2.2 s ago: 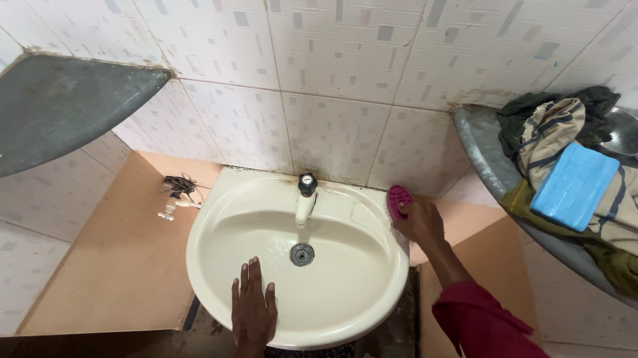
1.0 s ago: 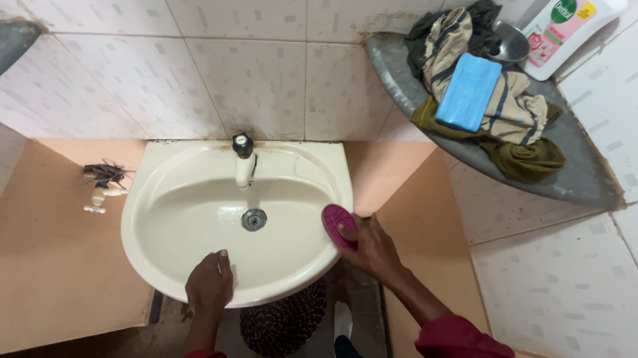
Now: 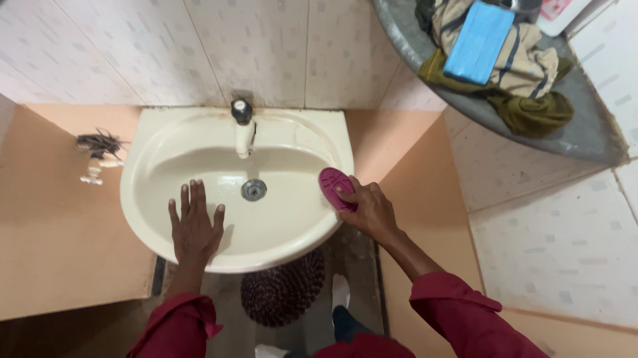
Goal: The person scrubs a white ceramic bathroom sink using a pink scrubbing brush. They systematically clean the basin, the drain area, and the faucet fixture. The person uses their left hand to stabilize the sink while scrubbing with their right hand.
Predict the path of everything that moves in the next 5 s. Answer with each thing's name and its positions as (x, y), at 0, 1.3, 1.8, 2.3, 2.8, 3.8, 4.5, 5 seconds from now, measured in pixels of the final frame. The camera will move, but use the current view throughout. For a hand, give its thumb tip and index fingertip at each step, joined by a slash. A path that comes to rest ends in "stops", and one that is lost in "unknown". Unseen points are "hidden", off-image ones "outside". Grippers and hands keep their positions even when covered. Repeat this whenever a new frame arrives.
pink scrubbing brush: (338, 190) (346, 201) (340, 164) (350, 187) (352, 180) (315, 140) (302, 127) (298, 127)
left hand: (220, 208)/(198, 183) (218, 213)/(185, 190) (219, 215)/(186, 191) (219, 214)/(184, 190) (216, 215)/(182, 193) (217, 217)/(185, 194) (215, 218)/(191, 194) (214, 216)/(201, 198)
right hand: (339, 218)/(343, 189) (341, 224)/(346, 198) (341, 187)/(343, 161) (347, 208)/(351, 185) (352, 200)/(358, 175) (318, 159)/(314, 142) (307, 144)/(304, 127) (303, 148)/(298, 128)

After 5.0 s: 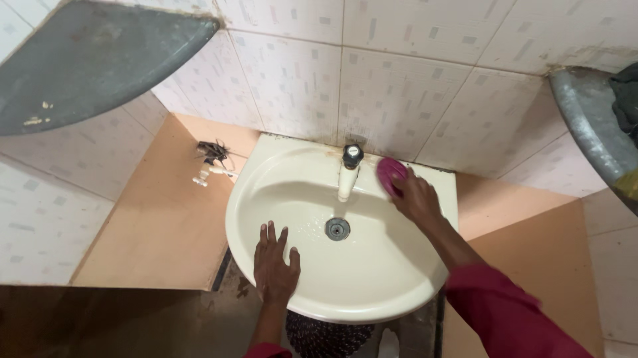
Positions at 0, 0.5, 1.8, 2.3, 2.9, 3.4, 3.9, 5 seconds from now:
pink scrubbing brush: (393, 177) (410, 187) (455, 198) (409, 257) (402, 255) (391, 244) (364, 241) (401, 233)
left hand: (293, 250)/(285, 229) (292, 249)/(283, 226) (297, 250)/(288, 229) (306, 253)/(293, 223) (306, 253)/(290, 223) (303, 252)/(287, 225) (300, 252)/(285, 226) (290, 248)/(279, 225)
right hand: (392, 199)/(392, 178) (407, 210)/(411, 191) (451, 223)/(460, 199) (414, 269)/(412, 265) (398, 263)/(410, 262) (386, 251)/(398, 252) (366, 252)/(372, 250) (405, 252)/(397, 246)

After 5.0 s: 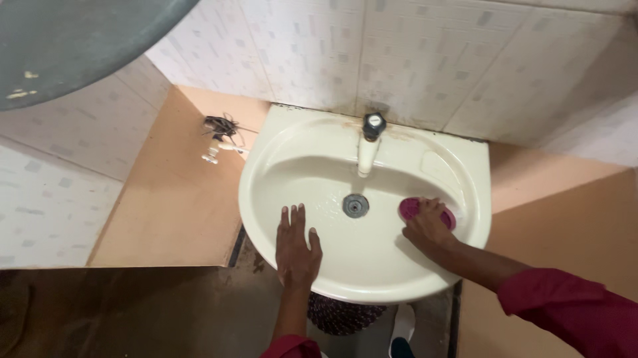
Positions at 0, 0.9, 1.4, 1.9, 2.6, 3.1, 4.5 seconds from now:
pink scrubbing brush: (426, 213) (392, 230) (471, 255) (492, 235) (482, 238) (484, 210) (483, 239)
left hand: (311, 230)/(299, 205) (311, 230)/(303, 205) (325, 231)/(312, 204) (373, 241)/(359, 211) (374, 240)/(360, 209) (368, 242)/(353, 215) (330, 234)/(311, 206)
right hand: (430, 233)/(422, 226) (407, 245)/(403, 239) (457, 282)/(487, 243) (486, 242)/(508, 219) (487, 246)/(485, 228) (479, 221)/(498, 201) (473, 264)/(488, 228)

